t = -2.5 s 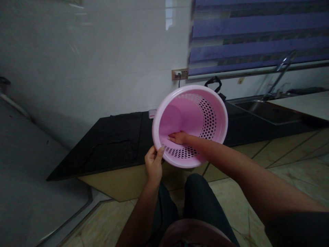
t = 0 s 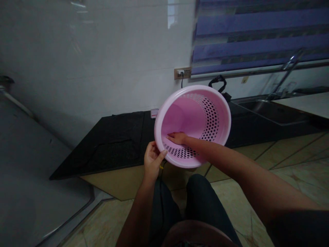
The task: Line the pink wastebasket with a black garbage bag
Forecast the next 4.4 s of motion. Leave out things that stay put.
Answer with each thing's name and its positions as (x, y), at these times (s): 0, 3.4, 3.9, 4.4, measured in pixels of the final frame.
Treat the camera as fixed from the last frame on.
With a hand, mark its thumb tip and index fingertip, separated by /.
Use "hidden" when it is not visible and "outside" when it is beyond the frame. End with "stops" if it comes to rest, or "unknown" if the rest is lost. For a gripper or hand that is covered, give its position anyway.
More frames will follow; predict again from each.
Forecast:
left hand: (167, 150)/(160, 144) (171, 157)/(162, 147) (166, 155)/(163, 149) (162, 153)/(164, 152)

